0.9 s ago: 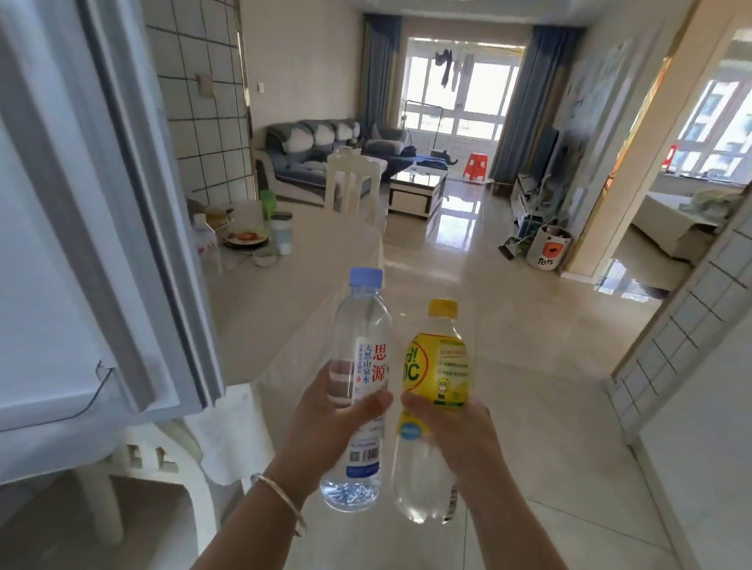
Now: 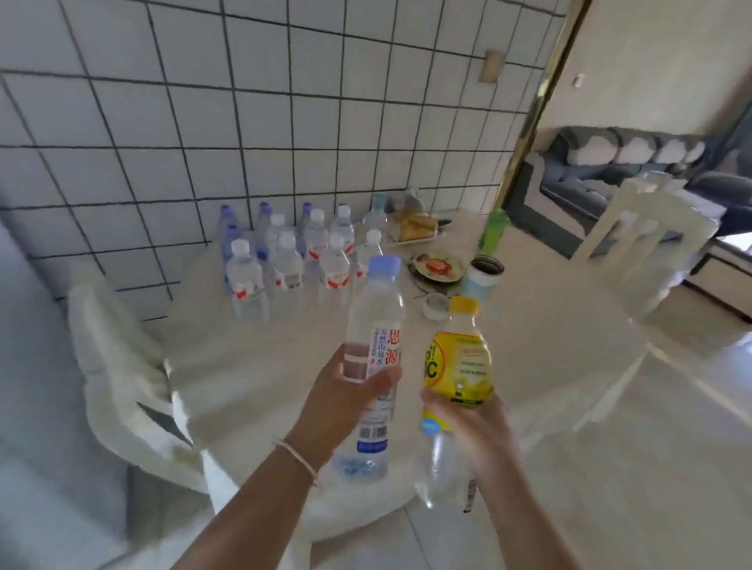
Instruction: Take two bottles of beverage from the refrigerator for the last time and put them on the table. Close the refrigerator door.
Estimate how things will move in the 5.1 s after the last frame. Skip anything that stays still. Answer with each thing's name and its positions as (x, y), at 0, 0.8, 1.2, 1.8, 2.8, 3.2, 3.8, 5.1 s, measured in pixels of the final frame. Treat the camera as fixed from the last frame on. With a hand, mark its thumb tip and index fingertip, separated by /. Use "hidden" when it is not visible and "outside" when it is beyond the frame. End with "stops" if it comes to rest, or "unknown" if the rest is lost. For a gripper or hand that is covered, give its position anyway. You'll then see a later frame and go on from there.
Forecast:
clear water bottle with blue cap: (371, 367) (266, 291) (258, 307) (264, 302) hidden hidden hidden hidden
yellow-label drink bottle with yellow cap: (454, 400) (313, 288) (311, 301) (311, 303) hidden hidden hidden hidden
left hand: (403, 374)/(385, 361) (288, 309)/(262, 298) (282, 314)/(249, 304) (271, 309)/(226, 297) unknown
right hand: (422, 395)/(435, 389) (293, 306)/(315, 289) (292, 319)/(313, 300) (310, 326)/(332, 294) outside unknown

